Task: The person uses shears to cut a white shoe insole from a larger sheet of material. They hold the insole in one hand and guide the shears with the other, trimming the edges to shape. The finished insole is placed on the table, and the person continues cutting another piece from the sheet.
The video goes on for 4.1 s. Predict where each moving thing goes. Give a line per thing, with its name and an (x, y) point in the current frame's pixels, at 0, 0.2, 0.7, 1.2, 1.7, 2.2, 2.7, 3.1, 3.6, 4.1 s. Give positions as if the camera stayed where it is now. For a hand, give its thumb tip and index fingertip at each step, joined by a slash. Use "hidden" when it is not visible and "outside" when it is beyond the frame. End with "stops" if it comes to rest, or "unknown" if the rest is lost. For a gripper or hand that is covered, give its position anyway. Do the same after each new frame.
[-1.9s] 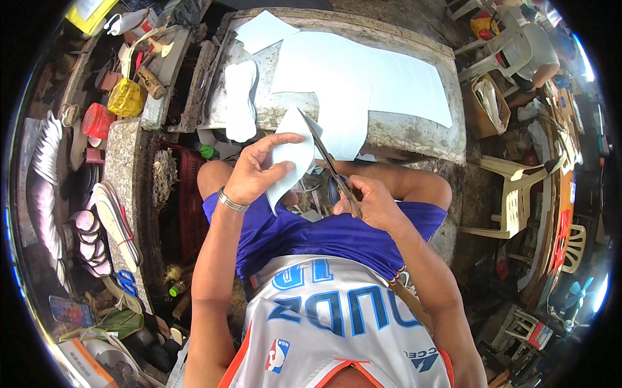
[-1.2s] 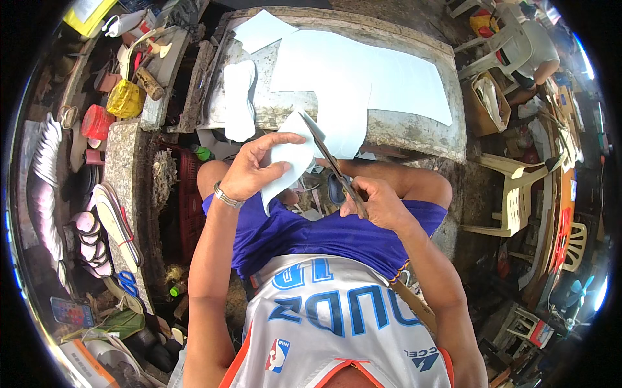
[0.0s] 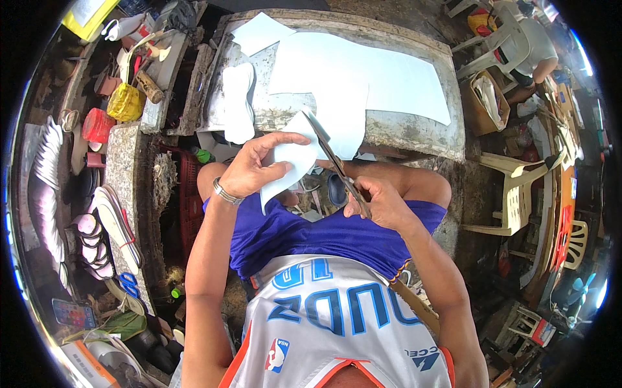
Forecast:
large metal shears: (337, 167) (338, 167) (345, 174) (361, 167) (329, 177) (328, 167) (326, 166) (327, 169) (328, 172) (332, 178)
white shoe insole: (294, 157) (293, 157) (288, 165) (276, 135) (282, 136) (278, 145) (277, 147) (273, 144) (273, 139) (275, 136)
left hand: (287, 170)/(304, 143) (286, 170)/(303, 142) (283, 174)/(300, 151) (182, 145)/(241, 108) (302, 136)/(289, 116) (306, 148)/(287, 129) (306, 150)/(286, 131) (305, 150)/(289, 130) (304, 155)/(290, 129) (304, 156)/(293, 122)
right hand: (339, 211)/(355, 205) (344, 211)/(356, 204) (355, 213)/(367, 207) (366, 210)/(370, 208) (322, 216)/(331, 219) (323, 205)/(332, 207) (317, 208)/(330, 206) (321, 211)/(337, 208) (325, 217)/(343, 211) (328, 221)/(345, 214)

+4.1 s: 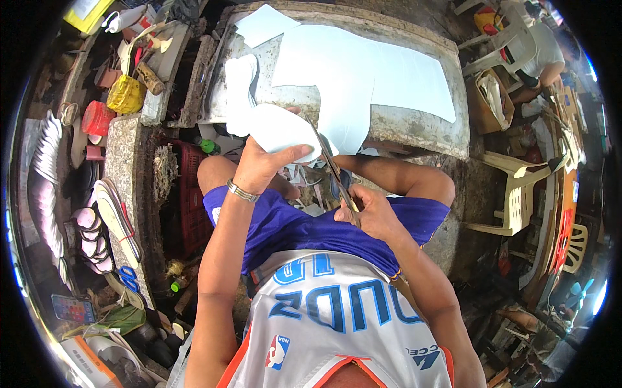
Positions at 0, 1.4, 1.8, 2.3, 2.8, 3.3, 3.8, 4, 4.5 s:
white shoe insole: (278, 129) (286, 119) (290, 123) (290, 125) (292, 127) (289, 131) (304, 143) stops
left hand: (308, 150)/(297, 115) (292, 132)/(280, 108) (296, 138)/(283, 112) (296, 140)/(280, 109) (297, 142)/(280, 104) (288, 129)/(277, 101) (301, 136)/(295, 114) (303, 138)/(296, 116) (304, 140)/(298, 119)
right hand: (331, 216)/(348, 210) (334, 220)/(350, 216) (332, 214)/(346, 209) (332, 217)/(348, 211) (335, 222)/(351, 215) (336, 226)/(351, 220) (327, 217)/(340, 214) (327, 218)/(339, 214) (322, 220)/(332, 215)

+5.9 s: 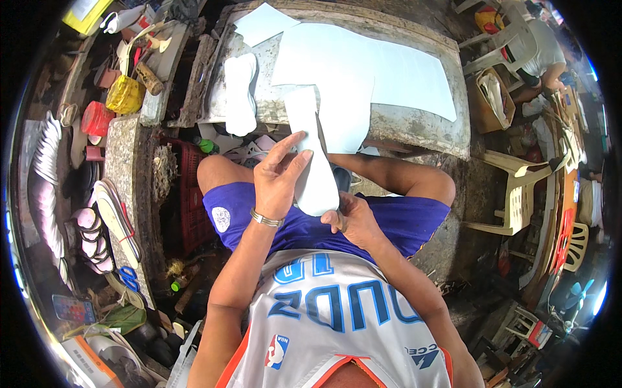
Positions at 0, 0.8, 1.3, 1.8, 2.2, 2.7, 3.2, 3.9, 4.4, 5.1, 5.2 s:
large metal shears: (328, 167) (321, 175) (324, 162) (324, 162) (323, 167) (329, 163) (330, 164) (333, 162) (338, 167) (348, 176) (350, 177)
white shoe insole: (312, 155) (303, 160) (310, 167) (310, 167) (309, 167) (312, 173) (312, 174) (308, 175) (302, 170) (295, 165) (294, 165)
left hand: (309, 157)/(301, 135) (297, 135)/(291, 116) (304, 146)/(298, 128) (305, 148)/(297, 129) (304, 148)/(296, 129) (314, 161)/(307, 139) (312, 162)/(308, 140) (310, 167)/(310, 143) (301, 168)/(307, 145) (294, 167)/(306, 152) (292, 166)/(304, 154)
right hand: (318, 216)/(322, 210) (316, 223)/(322, 219) (319, 217)/(321, 208) (319, 220)/(325, 209) (320, 222)/(326, 213) (326, 208)/(321, 194) (326, 213)/(331, 202) (332, 211)/(340, 205) (342, 217)/(356, 211) (356, 218)/(369, 214) (358, 219)/(371, 214)

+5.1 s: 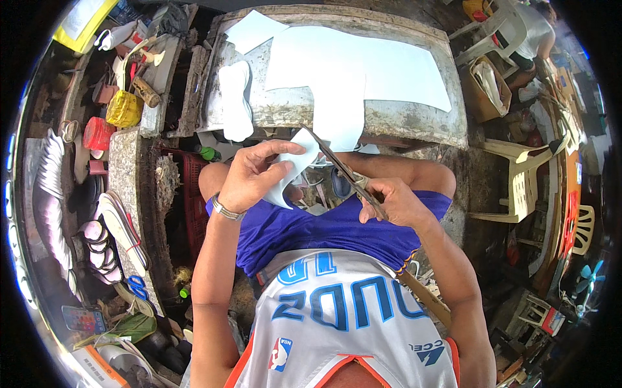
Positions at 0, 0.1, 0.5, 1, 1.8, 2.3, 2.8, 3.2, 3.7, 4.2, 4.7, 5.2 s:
large metal shears: (345, 173) (347, 174) (352, 179) (342, 175) (348, 181) (349, 187) (349, 180) (343, 193) (354, 180) (361, 175) (337, 196) (337, 178)
white shoe insole: (292, 165) (291, 165) (288, 167) (289, 168) (284, 173) (282, 176) (268, 160) (235, 102) stops
white rectangular sheet piece: (339, 112) (339, 112) (339, 112) (339, 112) (339, 112) (339, 112) (339, 112) (339, 112) (339, 107) (327, 108) (311, 113) (311, 118)
left hand: (289, 167)/(300, 151) (288, 166)/(299, 153) (281, 166)/(293, 159) (285, 165)/(299, 158) (276, 172)/(290, 173) (277, 173)/(286, 168) (275, 151)/(270, 137) (231, 82)/(218, 73) (330, 121)/(307, 111) (320, 112)/(299, 98) (295, 113)/(287, 94) (298, 123)/(284, 99)
right hand: (356, 213)/(369, 209) (358, 214)/(371, 209) (364, 216)/(376, 210) (354, 217)/(369, 210) (362, 221)/(376, 211) (369, 226)/(383, 213) (355, 215)/(369, 215) (344, 217)/(360, 221) (359, 205)/(360, 214) (369, 193)/(357, 205) (339, 225)/(336, 225) (327, 213)/(337, 213)

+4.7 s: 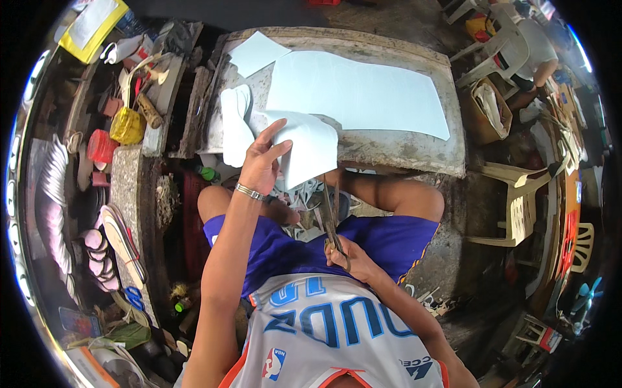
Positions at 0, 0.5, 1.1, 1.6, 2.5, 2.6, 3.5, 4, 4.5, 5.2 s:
large metal shears: (330, 225) (331, 209) (330, 207) (329, 207) (329, 206) (327, 203) (324, 203) (324, 205) (321, 211) (319, 203)
white rectangular sheet piece: (306, 145) (305, 153) (302, 151) (301, 150) (294, 147) (293, 148) (293, 150) (293, 150) (289, 154) (289, 160)
left hand: (292, 144)/(285, 124) (293, 156)/(281, 130) (290, 158)/(275, 131) (288, 159)/(273, 129) (281, 152)/(260, 120) (282, 153)/(261, 121) (282, 159)/(262, 122) (281, 161)/(262, 123) (273, 148)/(261, 117) (284, 162)/(272, 126)
right hand: (331, 254)/(329, 253) (320, 244)/(330, 242) (318, 247)/(334, 243) (318, 248)/(335, 245) (325, 249)/(338, 244) (324, 247)/(336, 242) (320, 247)/(335, 241) (321, 249)/(336, 242) (318, 252)/(334, 248) (313, 248)/(328, 240)

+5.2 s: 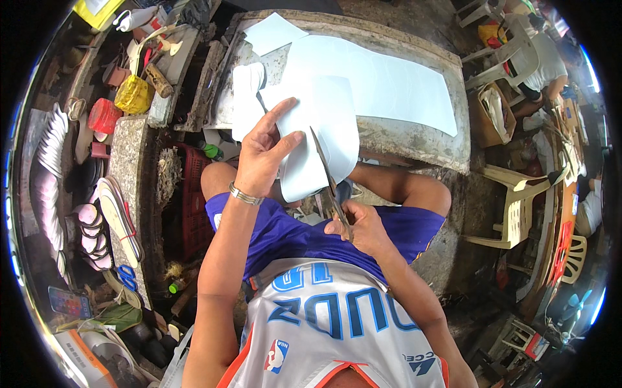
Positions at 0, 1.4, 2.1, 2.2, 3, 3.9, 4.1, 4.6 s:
large metal shears: (330, 184) (328, 173) (327, 175) (327, 175) (334, 165) (338, 172) (341, 178) (346, 184)
white rectangular sheet piece: (313, 134) (314, 141) (309, 146) (308, 146) (311, 155) (303, 159) (299, 161) (293, 167)
left hand: (303, 137)/(292, 102) (306, 146)/(295, 118) (305, 149)/(295, 120) (305, 150)/(295, 120) (313, 165)/(310, 135) (296, 169)/(310, 144) (292, 171)/(309, 147) (287, 174)/(308, 155)
right hand: (322, 230)/(336, 223) (316, 218)/(331, 216) (316, 223)/(327, 217) (318, 225)/(330, 221) (327, 213)/(335, 206) (337, 224)/(351, 218) (340, 226)/(356, 220) (351, 230)/(368, 223)

